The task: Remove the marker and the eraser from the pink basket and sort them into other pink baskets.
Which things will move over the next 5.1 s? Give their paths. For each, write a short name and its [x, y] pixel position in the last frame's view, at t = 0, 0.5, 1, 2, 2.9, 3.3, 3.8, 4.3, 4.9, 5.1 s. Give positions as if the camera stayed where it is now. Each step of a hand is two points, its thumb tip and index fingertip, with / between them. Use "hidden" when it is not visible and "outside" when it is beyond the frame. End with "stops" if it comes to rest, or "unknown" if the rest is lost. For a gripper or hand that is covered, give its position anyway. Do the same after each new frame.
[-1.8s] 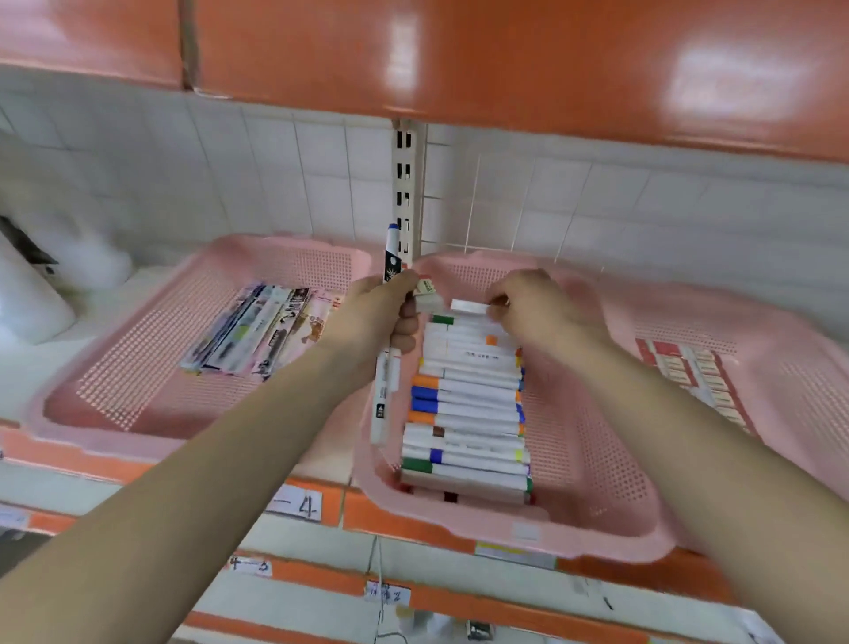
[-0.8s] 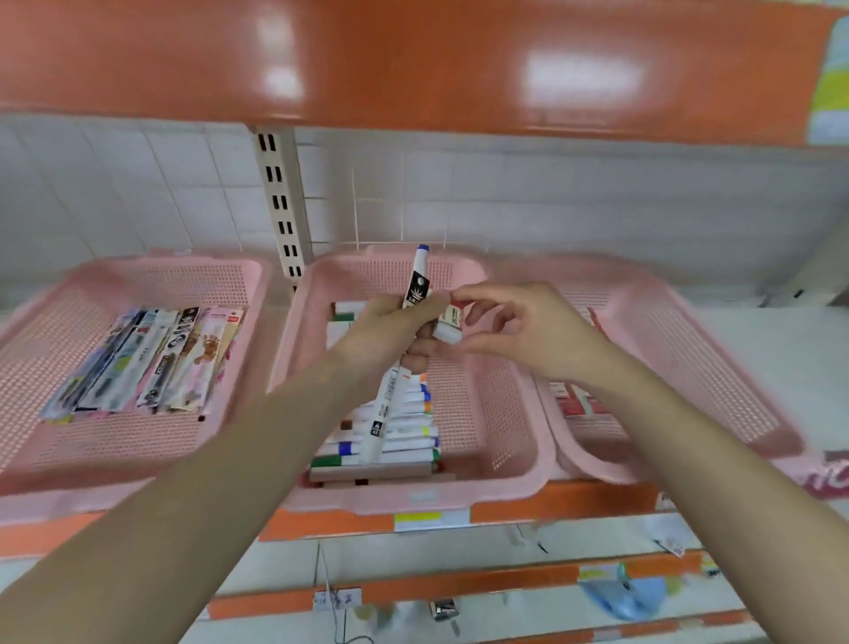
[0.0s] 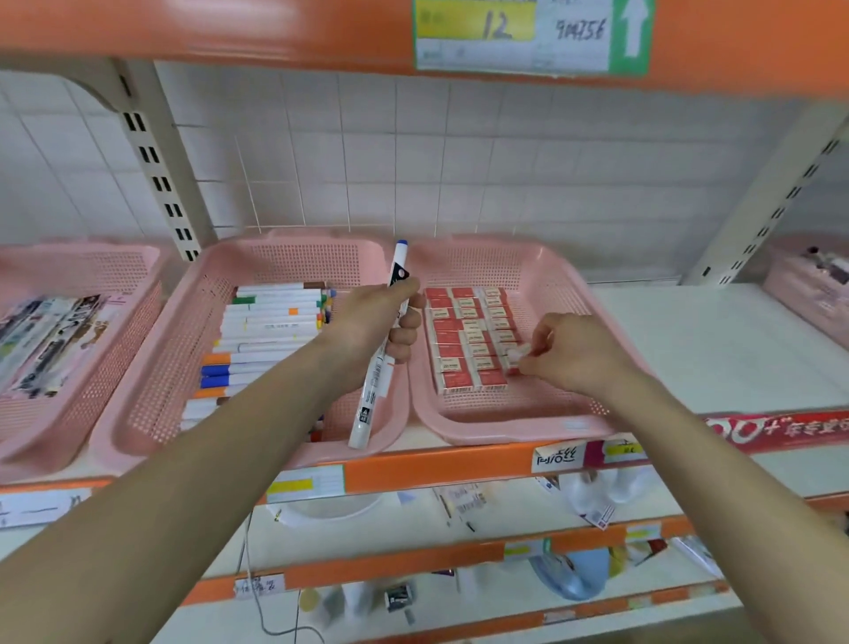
red and white eraser: [519, 355] [518, 382] [517, 377] hidden hidden [521, 377] stops
black and white pen refill packet: [375, 372] [393, 376] [376, 375] [18, 330] outside hidden hidden hidden hidden hidden
white marker with blue tip: [397, 272] [387, 277] [363, 279] outside outside [14, 246] [192, 262] [265, 324] [274, 333] [266, 334]
white marker with thin orange band: hidden hidden hidden outside outside [45, 331] [230, 328] [268, 362] [246, 383] [250, 381]
left hand: [419, 286]/[419, 305] [407, 289]/[407, 312] [379, 284]/[382, 313] outside outside [32, 255]/[49, 275] [177, 276]/[181, 284] [251, 318]/[264, 309] [251, 324]/[266, 319] [251, 313]/[261, 312]
right hand: [514, 362]/[536, 354] [524, 376]/[531, 370] [524, 393]/[525, 380] [9, 337]/[14, 336] outside [13, 315]/[43, 293] [249, 311]/[235, 307] [281, 360]/[275, 345] [254, 378]/[249, 370] [267, 353]/[265, 347]

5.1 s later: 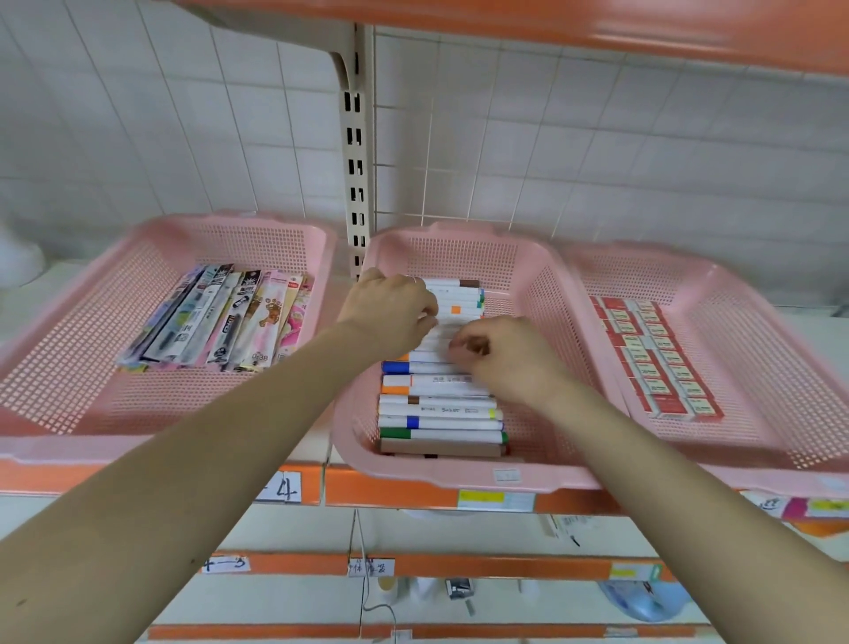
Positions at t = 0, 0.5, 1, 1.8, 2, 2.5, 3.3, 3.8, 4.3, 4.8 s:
left hand: [434, 311]/[435, 309] [463, 435]/[451, 358] [451, 440]/[453, 361] [456, 411]/[444, 356] [465, 387]/[454, 338] [678, 373]/[619, 312] outside outside outside outside
right hand: [452, 354]/[446, 347] [490, 396]/[481, 339] [519, 433]/[466, 394] [480, 405]/[451, 372] [499, 365]/[492, 348] [720, 361]/[714, 311] outside outside outside outside

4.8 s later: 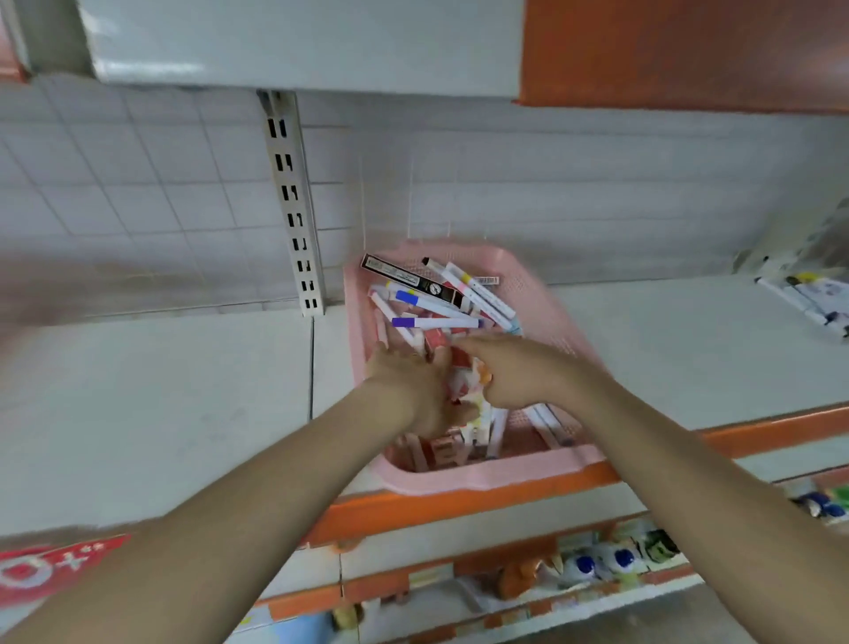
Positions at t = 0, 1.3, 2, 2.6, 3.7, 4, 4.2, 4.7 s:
yellow-green pen refill packet: [478, 396] [473, 341] [486, 285] [497, 269] [527, 261] [512, 271] [497, 267] [446, 303]
white marker with dark tip: hidden hidden [506, 321] [525, 333] [536, 336] [528, 333] [526, 329] [485, 328]
white marker with orange cap: [415, 449] [415, 449] [471, 410] [471, 329] [477, 313] [465, 311] [461, 307] [408, 262]
slim white marker: hidden hidden hidden hidden hidden hidden [453, 381] [417, 349]
red and white eraser: hidden hidden hidden hidden [494, 312] [489, 327] [483, 326] [432, 292]
red and white eraser: hidden hidden hidden hidden hidden [442, 325] [436, 327] [383, 282]
left hand: [472, 408]/[446, 343] [479, 413]/[451, 347] [480, 359]/[467, 361] [456, 319]/[465, 342] [501, 328]/[493, 356] [488, 313]/[485, 345] [479, 318]/[473, 346] [436, 273]/[431, 280]
right hand: [494, 388]/[447, 343] [487, 351]/[467, 330] [483, 328]/[481, 339] [481, 324]/[466, 314] [492, 310]/[485, 308] [494, 307]/[485, 307] [493, 304]/[480, 297] [442, 311]/[448, 334]

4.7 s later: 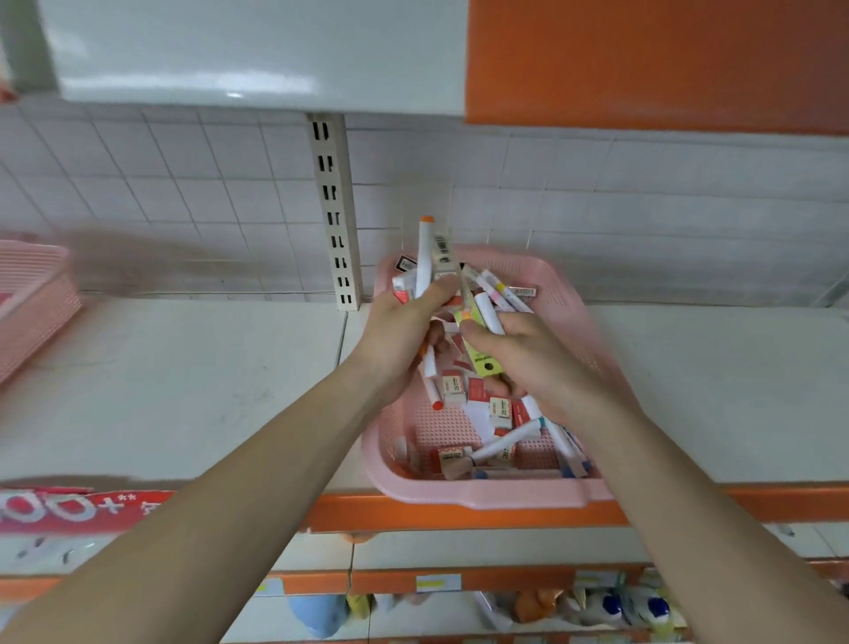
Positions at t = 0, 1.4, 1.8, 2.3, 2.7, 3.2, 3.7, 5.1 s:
yellow-green pen refill packet: [464, 312] outside outside outside outside outside outside outside
white marker with dark tip: [501, 343] outside outside outside outside outside hidden hidden
white marker with orange cap: [424, 268] outside outside outside outside outside outside outside
slim white marker: [430, 356] outside outside outside outside outside outside outside
red and white eraser: [451, 300] outside outside outside outside outside outside outside
red and white eraser: [403, 285] outside outside outside outside outside outside outside
left hand: [457, 281]/[453, 288] outside outside outside outside outside outside outside
right hand: [460, 321]/[463, 344] outside outside outside outside outside outside outside

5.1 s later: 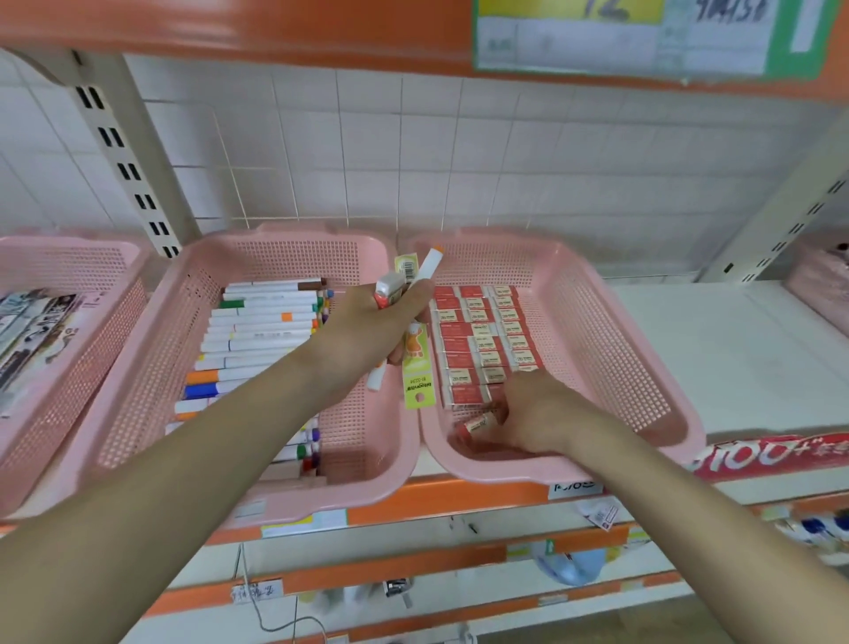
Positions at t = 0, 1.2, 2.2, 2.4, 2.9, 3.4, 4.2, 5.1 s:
yellow-green pen refill packet: [415, 339] [303, 335] outside [16, 328] [35, 333] stops
white marker with orange cap: [423, 276] [293, 247] outside outside outside [48, 299] [257, 348] [251, 350]
slim white marker: [378, 370] hidden outside outside outside outside [36, 426] [122, 356]
red and white eraser: [390, 288] [254, 276] outside outside outside outside [44, 307] [72, 317]
left hand: [425, 282]/[422, 321] [302, 255]/[310, 290] outside outside outside [12, 286]/[11, 343] [114, 300]/[90, 350] [122, 304]/[157, 345]
right hand: [466, 438]/[481, 425] [338, 316]/[286, 269] outside outside outside [70, 299]/[45, 278] [287, 343]/[284, 330] [210, 340]/[196, 330]

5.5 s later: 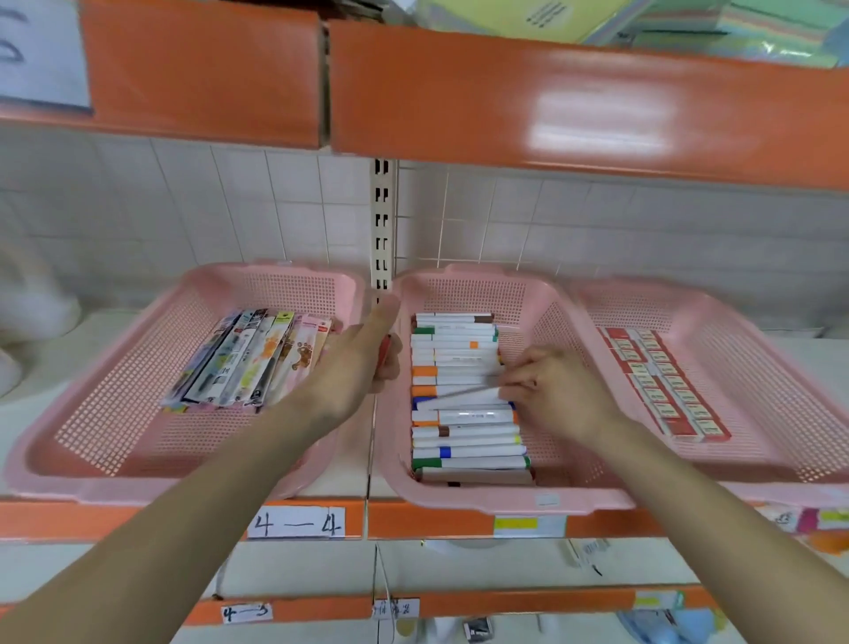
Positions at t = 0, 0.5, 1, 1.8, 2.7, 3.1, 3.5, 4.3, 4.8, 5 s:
red and white eraser: [385, 348] [425, 354] [677, 381] [704, 450] hidden hidden hidden hidden hidden hidden
left hand: [396, 291]/[383, 352] [468, 350]/[464, 357] [687, 399]/[662, 404] [707, 454]/[691, 438] [686, 452]/[661, 428] [698, 455]/[670, 441] [696, 454]/[665, 437] outside outside outside
right hand: [501, 390]/[493, 379] [531, 384]/[520, 377] [731, 393]/[709, 364] [748, 442]/[746, 430] [709, 440]/[697, 416] [705, 446]/[699, 407] [705, 441]/[690, 413] outside outside outside

